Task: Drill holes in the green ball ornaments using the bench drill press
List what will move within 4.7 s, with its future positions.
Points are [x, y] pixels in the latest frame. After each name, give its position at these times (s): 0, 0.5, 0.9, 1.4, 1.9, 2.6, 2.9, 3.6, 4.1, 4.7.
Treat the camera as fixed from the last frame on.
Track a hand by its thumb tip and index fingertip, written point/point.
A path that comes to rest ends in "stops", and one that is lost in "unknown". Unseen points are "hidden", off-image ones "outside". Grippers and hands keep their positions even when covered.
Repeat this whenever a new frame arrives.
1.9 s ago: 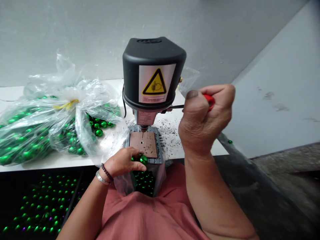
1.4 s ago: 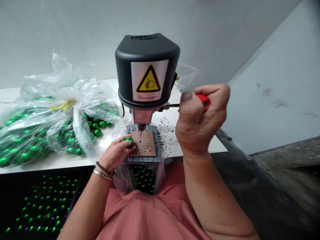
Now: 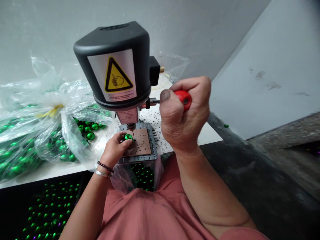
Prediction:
drill press lever with red knob: [181, 100] [181, 101] [178, 118] [173, 130] [168, 137] [181, 81] [181, 82] [181, 88] [181, 91] [181, 94]
green ball ornament: [128, 138] [135, 138] [135, 138] [135, 139] [134, 139] [135, 161] hidden hidden hidden hidden
green ball ornament: hidden hidden hidden hidden hidden hidden hidden [98, 134] [119, 142] [130, 140]
green ball ornament: [90, 136] [90, 136] [90, 136] [90, 136] [90, 136] [90, 136] [91, 139] [95, 150] hidden hidden
left hand: [132, 140]/[130, 135] [138, 143]/[137, 133] [138, 143]/[137, 134] [137, 143]/[137, 137] [137, 143]/[137, 134] [137, 164]/[138, 150] [97, 128]/[96, 124] [97, 134]/[102, 128] [123, 146]/[119, 134] [132, 144]/[131, 135]
right hand: [167, 90]/[171, 97] [167, 93]/[170, 98] [162, 110]/[168, 113] [162, 125]/[164, 126] [160, 133]/[161, 131] [166, 71]/[167, 82] [166, 72]/[167, 82] [166, 80]/[169, 86] [166, 78]/[170, 89] [167, 82]/[171, 91]

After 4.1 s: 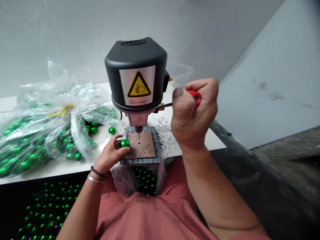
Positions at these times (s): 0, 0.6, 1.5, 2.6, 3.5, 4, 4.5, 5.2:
drill press lever with red knob: [193, 99] [193, 101] [194, 102] [184, 130] [176, 141] [178, 90] [176, 95] [177, 91]
green ball ornament: [125, 143] [136, 143] [136, 140] [140, 141] [140, 141] [140, 156] hidden hidden
green ball ornament: hidden hidden hidden hidden hidden hidden [125, 148] [133, 141]
left hand: [129, 147]/[125, 136] [138, 146]/[136, 137] [137, 142]/[138, 136] [142, 145]/[140, 143] [142, 145]/[141, 139] [143, 162]/[143, 154] [118, 133]/[126, 143] [136, 143]/[134, 136]
right hand: [180, 87]/[183, 96] [180, 90]/[183, 98] [181, 92]/[184, 101] [171, 124]/[176, 127] [166, 136]/[170, 135] [191, 64]/[181, 89] [188, 69]/[181, 90] [183, 59]/[185, 81]

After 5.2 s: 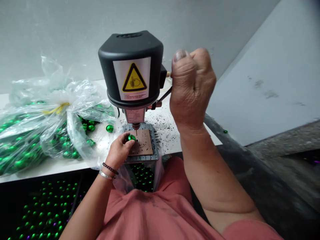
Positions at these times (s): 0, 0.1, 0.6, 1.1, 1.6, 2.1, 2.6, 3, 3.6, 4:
drill press lever with red knob: [174, 85] [175, 85] [176, 85] [170, 96] [179, 121] [169, 122] [167, 122] [170, 96] [171, 93] [171, 96]
green ball ornament: [131, 139] [133, 139] [138, 138] [138, 139] [137, 138] [137, 139] [138, 138] [137, 153] hidden hidden
green ball ornament: [110, 128] [110, 128] [110, 128] [110, 128] [110, 128] [110, 128] [110, 128] [110, 128] [109, 137] [108, 146]
left hand: [134, 140]/[132, 134] [135, 141]/[133, 134] [140, 142]/[139, 135] [140, 142]/[138, 134] [140, 142]/[138, 134] [140, 142]/[139, 135] [140, 142]/[139, 136] [139, 157]/[139, 144] [114, 126]/[115, 123] [113, 135]/[115, 129]
right hand: [180, 51]/[182, 76] [181, 50]/[181, 76] [176, 57]/[178, 79] [168, 66]/[170, 100] [169, 115]/[163, 110] [171, 124]/[169, 107] [170, 125]/[166, 111] [178, 66]/[168, 65] [176, 69]/[170, 67] [180, 70]/[170, 69]

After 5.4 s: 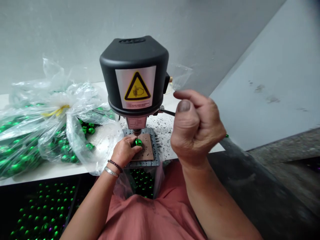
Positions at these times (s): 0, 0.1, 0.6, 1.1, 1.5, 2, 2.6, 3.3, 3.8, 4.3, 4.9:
drill press lever with red knob: [176, 115] [176, 119] [173, 129] [169, 134] [173, 111] [172, 96] [187, 63] [188, 63] [174, 97] [174, 130] [173, 133]
green ball ornament: hidden hidden hidden hidden hidden [121, 153] [126, 148] [138, 143] stops
green ball ornament: [138, 143] [138, 143] [138, 143] [138, 143] [136, 152] hidden hidden hidden hidden hidden hidden
left hand: [140, 147]/[139, 139] [140, 147]/[139, 139] [140, 147]/[139, 143] [140, 147]/[139, 143] [140, 157]/[138, 154] [114, 139]/[122, 146] [128, 148]/[127, 144] [139, 146]/[138, 139] [140, 146]/[140, 140] [141, 147]/[140, 140] [141, 147]/[141, 144]
right hand: [181, 108]/[176, 94] [178, 118]/[176, 103] [174, 131]/[171, 117] [171, 138]/[166, 126] [184, 93]/[175, 82] [179, 63]/[169, 69] [173, 48]/[167, 65] [175, 45]/[165, 62] [185, 64]/[172, 63] [177, 132]/[177, 112] [175, 137]/[174, 121]

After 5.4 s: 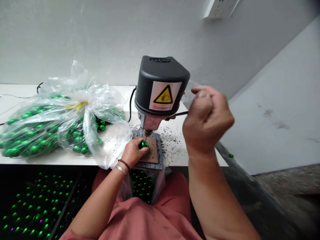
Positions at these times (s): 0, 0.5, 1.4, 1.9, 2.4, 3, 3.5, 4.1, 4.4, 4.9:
drill press lever with red knob: [189, 112] [183, 106] [186, 102] [185, 104] [186, 106] [208, 92] [187, 108] [189, 130] [187, 133] [179, 139]
green ball ornament: hidden hidden hidden [118, 130] [135, 144] [142, 143] [144, 144] stops
green ball ornament: hidden hidden hidden [113, 138] [129, 154] hidden hidden hidden hidden hidden
left hand: [146, 149]/[146, 144] [131, 146]/[132, 140] [105, 126]/[104, 119] [117, 128]/[119, 128] [136, 145]/[135, 142] [146, 146]/[144, 139] stops
right hand: [200, 100]/[191, 90] [202, 80]/[187, 76] [203, 74]/[190, 74] [201, 76]/[189, 75] [204, 74]/[190, 76] [201, 74]/[191, 77] [202, 75]/[191, 78] [190, 130]/[187, 117] [187, 136]/[184, 123] [180, 144]/[177, 132]

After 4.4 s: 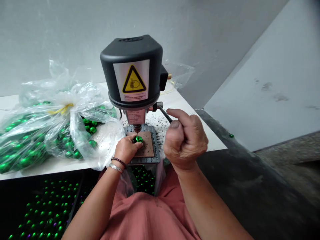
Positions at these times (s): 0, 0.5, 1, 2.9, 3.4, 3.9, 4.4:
drill press lever with red knob: [172, 123] [167, 131] [171, 98] hidden [170, 119] [166, 130] [167, 93]
green ball ornament: [138, 140] [138, 141] [139, 157] hidden hidden hidden hidden
left hand: [141, 143]/[140, 138] [141, 143]/[138, 136] [142, 160]/[141, 154] [142, 144]/[141, 136] [142, 144]/[141, 138] [142, 144]/[140, 138] [141, 145]/[139, 141]
right hand: [173, 126]/[167, 113] [169, 135]/[163, 124] [184, 73]/[171, 69] unknown

